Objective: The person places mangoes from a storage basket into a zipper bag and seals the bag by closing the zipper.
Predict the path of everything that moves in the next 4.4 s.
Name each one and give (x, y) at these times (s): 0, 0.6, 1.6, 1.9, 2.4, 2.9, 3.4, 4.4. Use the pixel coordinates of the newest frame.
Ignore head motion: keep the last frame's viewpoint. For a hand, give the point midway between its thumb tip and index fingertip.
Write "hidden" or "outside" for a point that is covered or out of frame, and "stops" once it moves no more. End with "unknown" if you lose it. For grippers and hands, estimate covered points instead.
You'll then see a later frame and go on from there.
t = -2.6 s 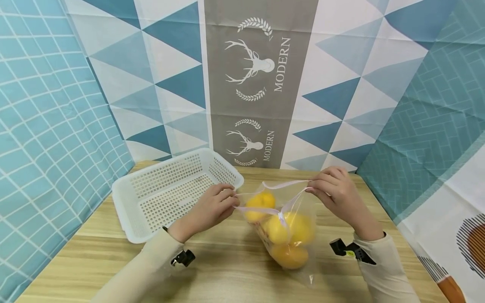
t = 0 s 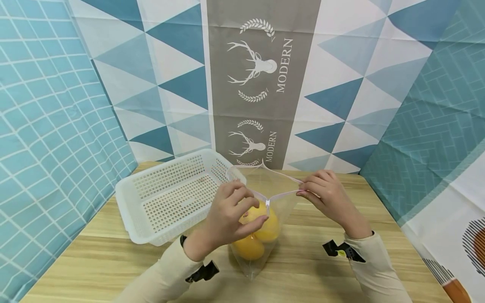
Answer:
left hand: (257, 212) (260, 212) (260, 221) (259, 222) (262, 224) (258, 222) (240, 208) (217, 179)
right hand: (296, 196) (295, 196) (294, 170) (280, 159) (266, 162) (269, 165) (284, 170) (316, 185)

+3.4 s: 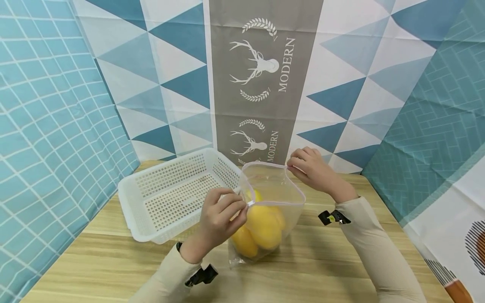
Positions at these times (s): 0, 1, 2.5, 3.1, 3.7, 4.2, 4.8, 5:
left hand: (241, 207) (218, 178) (219, 181) (220, 181) (221, 181) stops
right hand: (285, 170) (318, 185) (322, 188) (318, 182) (280, 181) (242, 182) (230, 183) (230, 182)

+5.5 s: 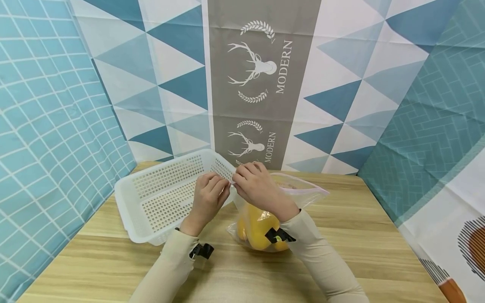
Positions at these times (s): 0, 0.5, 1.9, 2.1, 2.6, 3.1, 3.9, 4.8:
right hand: (231, 183) (239, 183) (261, 185) (266, 186) (277, 186) (287, 187) (299, 189) (309, 192)

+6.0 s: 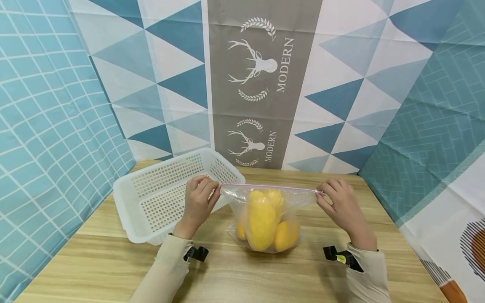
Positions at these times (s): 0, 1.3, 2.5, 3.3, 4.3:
clear zipper bag of mangoes: (268, 215) (268, 216) (275, 222) (275, 216) (275, 213)
left hand: (214, 186) (219, 185) (226, 183) (232, 174) (233, 170)
right hand: (315, 195) (317, 193) (324, 191) (314, 180) (308, 180)

